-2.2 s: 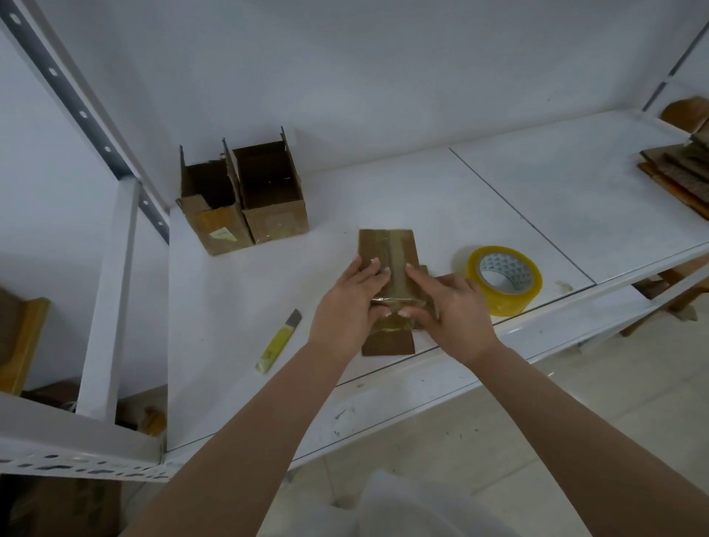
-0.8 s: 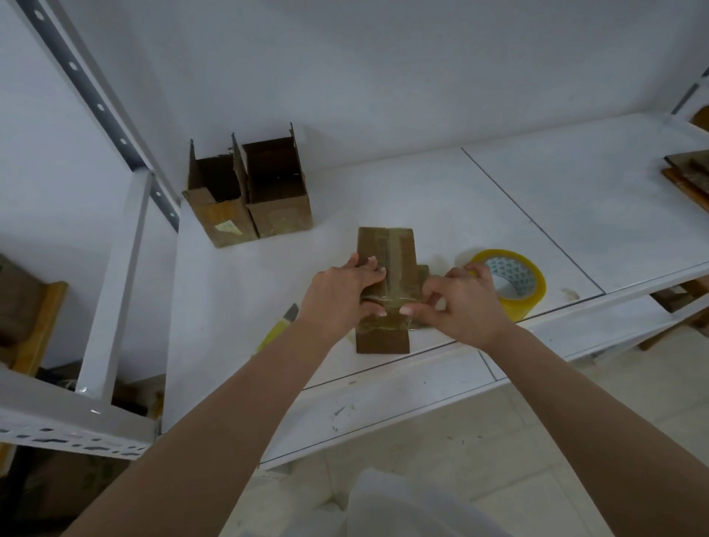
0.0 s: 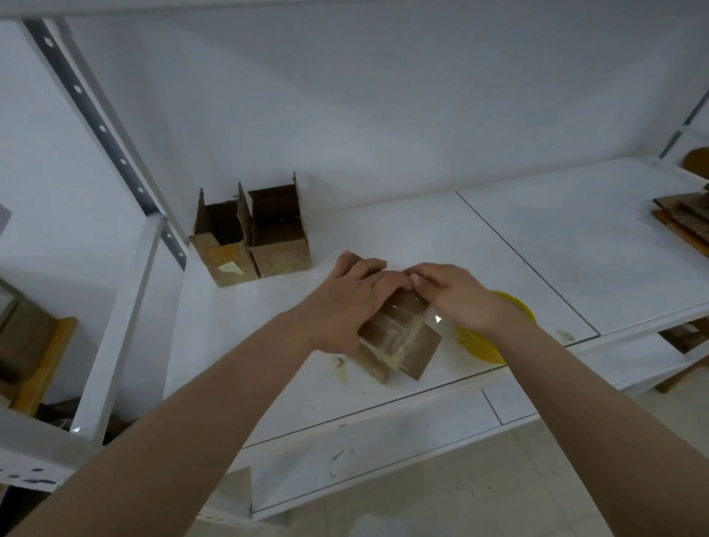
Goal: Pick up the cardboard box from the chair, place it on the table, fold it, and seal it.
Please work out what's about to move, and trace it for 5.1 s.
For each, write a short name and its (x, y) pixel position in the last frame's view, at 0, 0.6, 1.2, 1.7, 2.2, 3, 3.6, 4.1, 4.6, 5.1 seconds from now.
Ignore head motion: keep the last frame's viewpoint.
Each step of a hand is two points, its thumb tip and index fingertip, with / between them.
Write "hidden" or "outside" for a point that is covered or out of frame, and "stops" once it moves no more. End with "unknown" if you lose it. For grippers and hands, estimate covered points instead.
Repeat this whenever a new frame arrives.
small taped cardboard box: (397, 327) (377, 333) (376, 337) (373, 336) (375, 334) (378, 335) (378, 335) (378, 335) (379, 333) (378, 324)
left hand: (366, 334)/(407, 278) (368, 327)/(373, 320) (348, 347)/(343, 331) (363, 361)/(344, 358) (369, 366)/(342, 337) (376, 356)/(376, 310) (373, 359)/(376, 313) (374, 357)/(376, 312) (388, 349)/(376, 313) (404, 324)/(357, 296)
right hand: (408, 274)/(397, 269) (388, 340)/(389, 316) (385, 352)/(389, 316) (382, 351)/(386, 315) (384, 354)/(387, 316) (421, 343)/(423, 357) (404, 357)/(421, 337) (402, 352)/(405, 323) (402, 328)/(414, 326) (435, 341)/(425, 326)

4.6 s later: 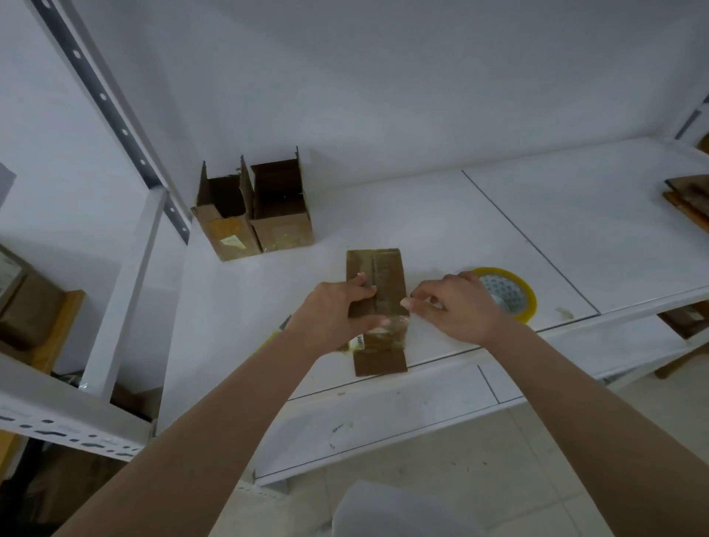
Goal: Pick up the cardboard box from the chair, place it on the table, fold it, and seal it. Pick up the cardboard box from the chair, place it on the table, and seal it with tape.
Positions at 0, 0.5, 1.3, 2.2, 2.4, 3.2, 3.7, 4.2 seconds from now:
small taped cardboard box: (378, 304) (376, 296) (395, 263) (281, 249) (234, 274) (235, 267) (225, 271) (225, 271)
left hand: (387, 320)/(376, 286) (403, 296)/(357, 269) (340, 285)/(350, 286) (238, 255)/(240, 276) (190, 274)/(191, 295) (189, 267)/(191, 284) (320, 240)/(309, 220) outside/(685, 267)
right hand: (401, 300)/(413, 300) (434, 315)/(425, 301) (436, 269)/(435, 261) (299, 260)/(300, 248) (241, 267)/(255, 247) (301, 268)/(316, 247) (392, 270)/(401, 249) outside

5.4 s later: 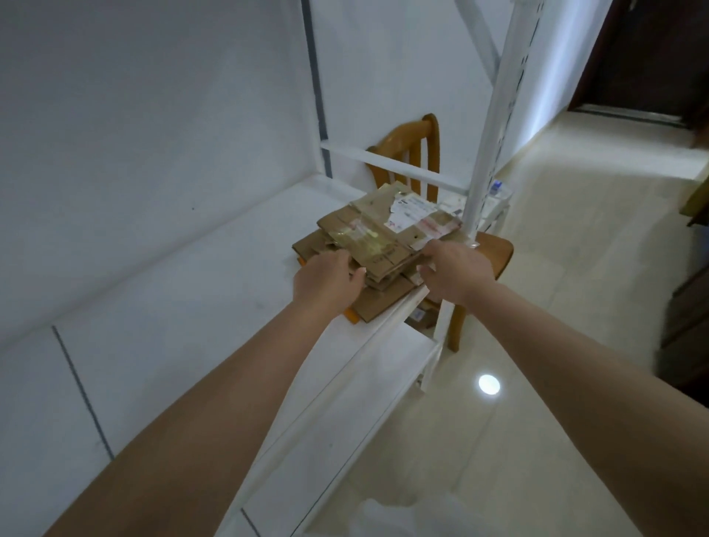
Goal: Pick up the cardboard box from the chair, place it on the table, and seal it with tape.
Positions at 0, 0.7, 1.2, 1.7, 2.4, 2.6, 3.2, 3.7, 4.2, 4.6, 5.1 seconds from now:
cardboard box with white shipping label: (388, 227) (380, 228) (378, 211) (128, 368) outside outside outside outside outside outside outside
left hand: (360, 264)/(346, 270) (383, 255)/(341, 237) (359, 228)/(317, 220) (44, 422)/outside outside outside unknown
right hand: (421, 261)/(424, 255) (408, 229)/(430, 202) (407, 187)/(436, 182) (168, 292)/(211, 291) outside outside outside outside outside outside outside

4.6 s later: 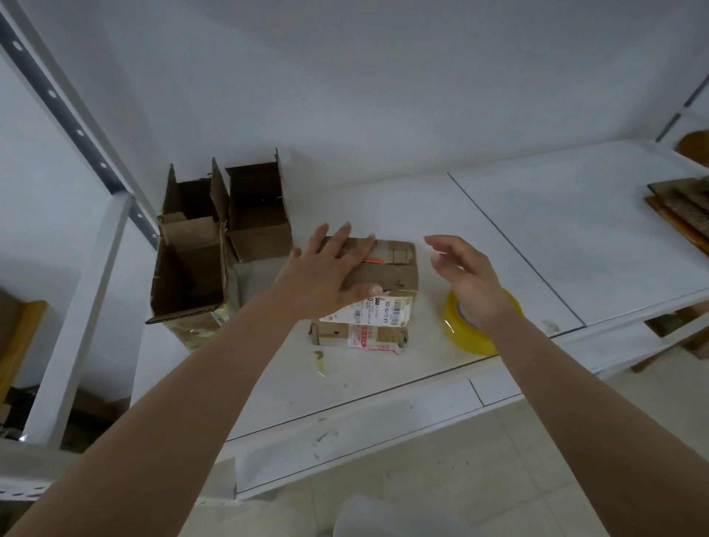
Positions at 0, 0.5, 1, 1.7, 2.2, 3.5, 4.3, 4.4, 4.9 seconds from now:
cardboard box with white shipping label: (368, 292) (370, 298) (398, 308) (395, 318) (393, 333) (388, 345) stops
yellow roll of packing tape: (479, 322) (482, 312) (492, 261) (447, 258) (449, 269) (431, 303) (423, 297) (419, 298) (404, 298)
left hand: (377, 289)/(371, 234) (357, 305)/(364, 233) (385, 319)/(397, 245) (395, 317)/(393, 259) (396, 339)/(395, 281) (374, 248)/(371, 298) (314, 276)/(318, 298) (309, 280)/(314, 301) (309, 298)/(309, 325)
right hand: (430, 259)/(424, 245) (460, 343)/(440, 289) (474, 238)/(470, 202) (411, 225)/(408, 206) (413, 224)/(410, 217) (382, 286)/(376, 256) (367, 261)/(396, 276) (358, 264)/(393, 277) (372, 265)/(378, 275)

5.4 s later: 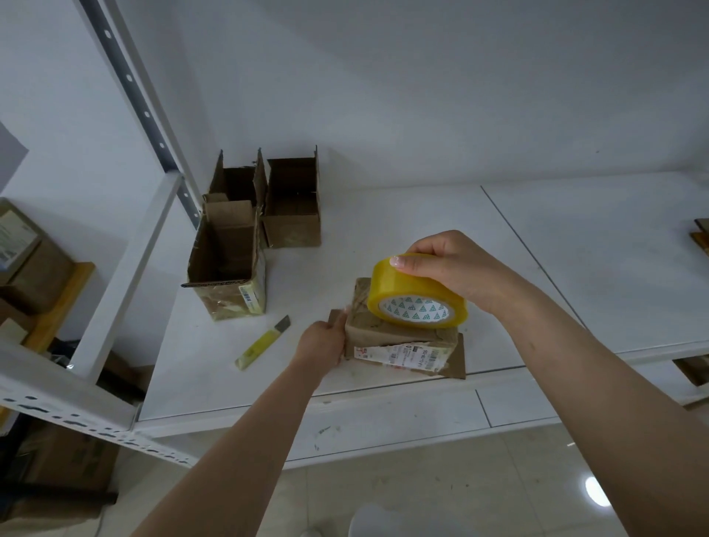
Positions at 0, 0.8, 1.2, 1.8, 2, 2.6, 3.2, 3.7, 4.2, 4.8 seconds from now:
yellow roll of packing tape: (417, 293) (417, 293) (469, 302) (498, 350) (495, 350) (490, 350) (483, 349) (513, 359) (524, 360) (520, 377)
yellow utility knife: (263, 342) (263, 342) (263, 342) (263, 342) (263, 342) (285, 321) (417, 269) (443, 285) (464, 307) (464, 293)
left hand: (341, 306)/(341, 343) (397, 348)/(382, 267) (394, 346)/(383, 272) (398, 346)/(387, 265) (431, 346)/(438, 297) (288, 317)/(281, 313) (403, 262)/(409, 288) (432, 277)/(427, 308) (449, 297)/(435, 328) (445, 284)/(438, 314)
right hand: (386, 256)/(393, 270) (403, 261)/(409, 286) (434, 242)/(466, 277) (450, 305)/(484, 330) (448, 306)/(481, 334) (443, 314)/(471, 329) (441, 312)/(464, 329) (464, 322)/(469, 310) (479, 317)/(468, 320) (484, 324)/(487, 332)

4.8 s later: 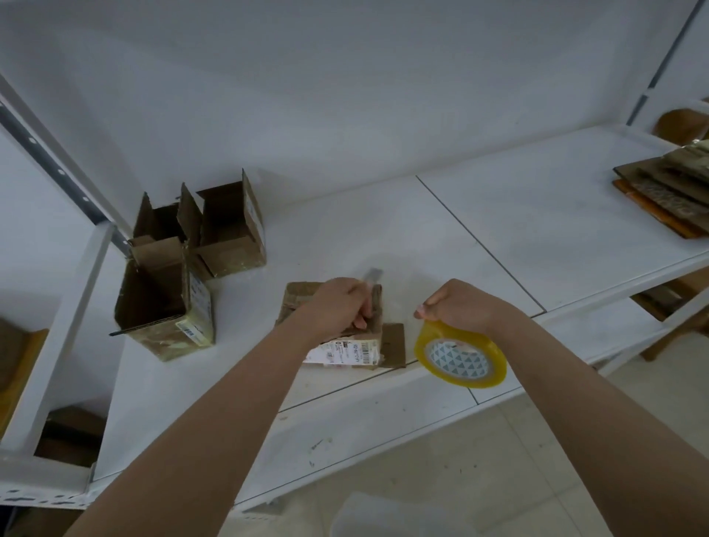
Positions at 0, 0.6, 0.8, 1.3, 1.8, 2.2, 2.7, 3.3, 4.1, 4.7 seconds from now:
cardboard box with white shipping label: (336, 327) (341, 326) (329, 322) (319, 320) (319, 320) (319, 320) (325, 317) (315, 308) (320, 311) (327, 310)
yellow roll of packing tape: (460, 352) (464, 331) (447, 329) (424, 329) (440, 322) (437, 313) (418, 333) (401, 343) (436, 350) (461, 368)
yellow utility knife: (367, 286) (374, 301) (339, 303) (348, 262) (233, 288) (247, 333) (282, 339) (235, 303) (354, 314) (343, 289)
left hand: (370, 278)/(368, 309) (377, 333)/(370, 312) (341, 344)/(331, 314) (397, 267)/(385, 290) (269, 277)/(271, 304) (267, 318)/(277, 342) (294, 325)/(309, 361) (260, 294)/(260, 314) (363, 303)/(344, 335) (359, 297)/(343, 311)
right hand: (416, 309)/(426, 316) (424, 285)/(433, 294) (403, 284)/(400, 287) (384, 280)/(374, 291) (384, 281)/(400, 289) (371, 287)/(399, 293) (370, 317)/(388, 315) (340, 324)/(369, 321) (385, 314)/(390, 326) (416, 327)/(425, 336)

